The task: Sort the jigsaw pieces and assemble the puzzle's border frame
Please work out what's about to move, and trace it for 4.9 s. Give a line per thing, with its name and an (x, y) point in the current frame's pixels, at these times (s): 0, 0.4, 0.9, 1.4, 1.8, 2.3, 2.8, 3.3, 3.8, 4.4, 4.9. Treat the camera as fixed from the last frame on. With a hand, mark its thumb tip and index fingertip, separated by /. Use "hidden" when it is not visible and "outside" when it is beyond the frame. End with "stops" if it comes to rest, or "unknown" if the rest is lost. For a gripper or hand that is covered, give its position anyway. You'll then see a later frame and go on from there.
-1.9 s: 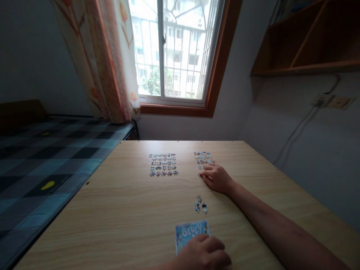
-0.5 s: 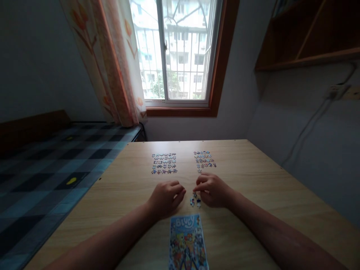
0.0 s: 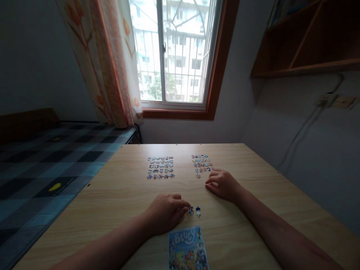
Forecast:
orange and blue jigsaw piece: (206, 185) (204, 176) stops
navy and white jigsaw piece: (199, 211) (199, 211) (199, 211) (199, 211) (199, 211) (215, 181) (207, 175) stops
blue patterned jigsaw piece: (191, 210) (191, 210) (191, 210) (191, 210) (191, 210) (191, 210) (191, 210) (191, 210) (199, 202) (213, 176) (212, 176)
right hand: (207, 185)/(207, 187) (206, 177)/(204, 179) (204, 177)/(202, 178) (205, 179)/(203, 180) (201, 215)/(198, 216) (217, 182)/(214, 184) (209, 176)/(206, 178) (205, 186)/(201, 187) (203, 204)/(201, 205) (216, 177)/(212, 179) (214, 175)/(211, 174)

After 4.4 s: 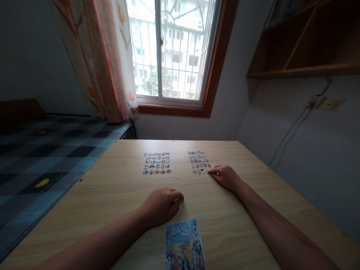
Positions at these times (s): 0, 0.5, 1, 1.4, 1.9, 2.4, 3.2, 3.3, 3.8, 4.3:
left hand: (177, 202)/(182, 205) (177, 203)/(182, 205) (181, 207)/(183, 209) (181, 207)/(183, 209) (180, 203)/(181, 206) (144, 164)/(145, 158) (128, 160)/(122, 156) (130, 157)/(124, 156) (125, 144)/(125, 147) (133, 146)/(134, 148)
right hand: (211, 173)/(208, 175) (210, 171)/(206, 170) (220, 167)/(216, 157) (220, 166)/(221, 161) (219, 166)/(220, 160) (220, 163)/(223, 158) (221, 162)/(225, 159) (221, 162)/(225, 158) (221, 158)/(226, 155) unknown

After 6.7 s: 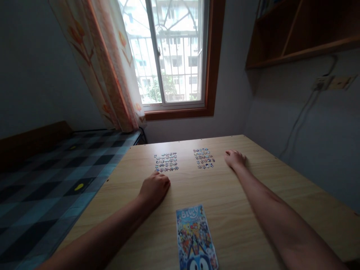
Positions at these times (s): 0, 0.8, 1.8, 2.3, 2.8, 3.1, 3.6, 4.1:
turquoise jigsaw piece: (158, 173) (184, 178) (194, 169) stops
left hand: (168, 182)/(167, 187) (179, 179)/(181, 181) (179, 180)/(183, 181) (179, 180)/(183, 182) stops
right hand: (227, 155)/(226, 153) (201, 164)/(197, 164) (201, 168)/(196, 166) (199, 170)/(195, 170) (199, 169)/(195, 169) (204, 162)/(200, 161) (232, 151)/(232, 147) (229, 154)/(230, 150)

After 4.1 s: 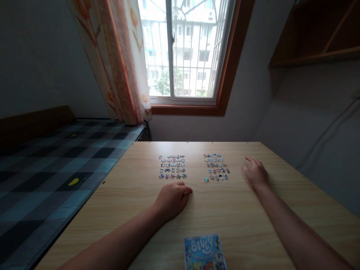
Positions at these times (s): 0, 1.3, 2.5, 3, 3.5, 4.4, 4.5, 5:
pale blue jigsaw piece: (161, 171) (161, 171) (161, 171) (161, 171) (161, 171) (160, 196) (171, 199) (192, 193)
left hand: (188, 193)/(192, 197) (189, 193)/(191, 198) (189, 197)/(192, 198) (166, 171)/(167, 172) (161, 168)/(159, 170) (158, 195)/(158, 194) (166, 196)/(168, 196) (188, 187)/(189, 190)

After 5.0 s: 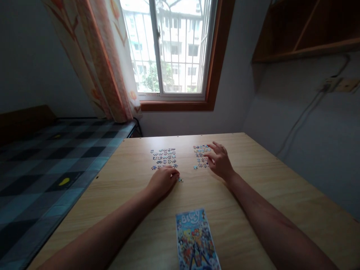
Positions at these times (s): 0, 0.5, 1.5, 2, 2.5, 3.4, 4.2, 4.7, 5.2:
pale blue jigsaw piece: (181, 180) (183, 180) (194, 170) stops
left hand: (178, 175)/(180, 178) (179, 180)/(181, 181) (192, 171)/(192, 172) (193, 169)/(193, 170) (193, 169)/(193, 172) (194, 170)/(195, 171) (194, 170)/(194, 173) (189, 176)/(186, 181) (144, 140)/(137, 145)
right hand: (210, 159)/(203, 157) (203, 168)/(196, 168) (201, 168)/(195, 169) (201, 168)/(195, 168) (201, 168)/(195, 168) (203, 167)/(198, 169) (212, 158)/(207, 159) (219, 160)/(215, 161) (217, 162)/(214, 163)

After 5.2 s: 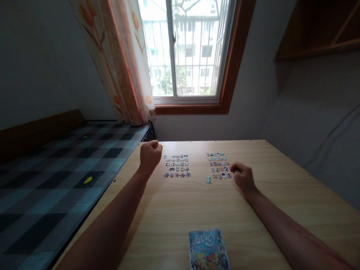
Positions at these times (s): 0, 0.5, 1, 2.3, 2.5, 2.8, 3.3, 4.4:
light patterned jigsaw piece: (173, 165) (173, 165) (173, 165) (173, 165) (173, 165) (173, 165) (174, 162) (207, 183)
left hand: (159, 147)/(152, 152) (159, 150)/(153, 153) (159, 138)/(155, 152) (170, 157)/(170, 157) (172, 157)/(171, 158) (174, 158)/(171, 159) (173, 159)/(172, 159) (205, 178)/(207, 181)
right hand: (235, 173)/(231, 174) (231, 177)/(230, 180) (231, 176)/(230, 179) (232, 174)/(229, 176) (231, 174)/(228, 175) (231, 173)/(227, 175) (230, 173)/(226, 175) (227, 173)/(222, 176)

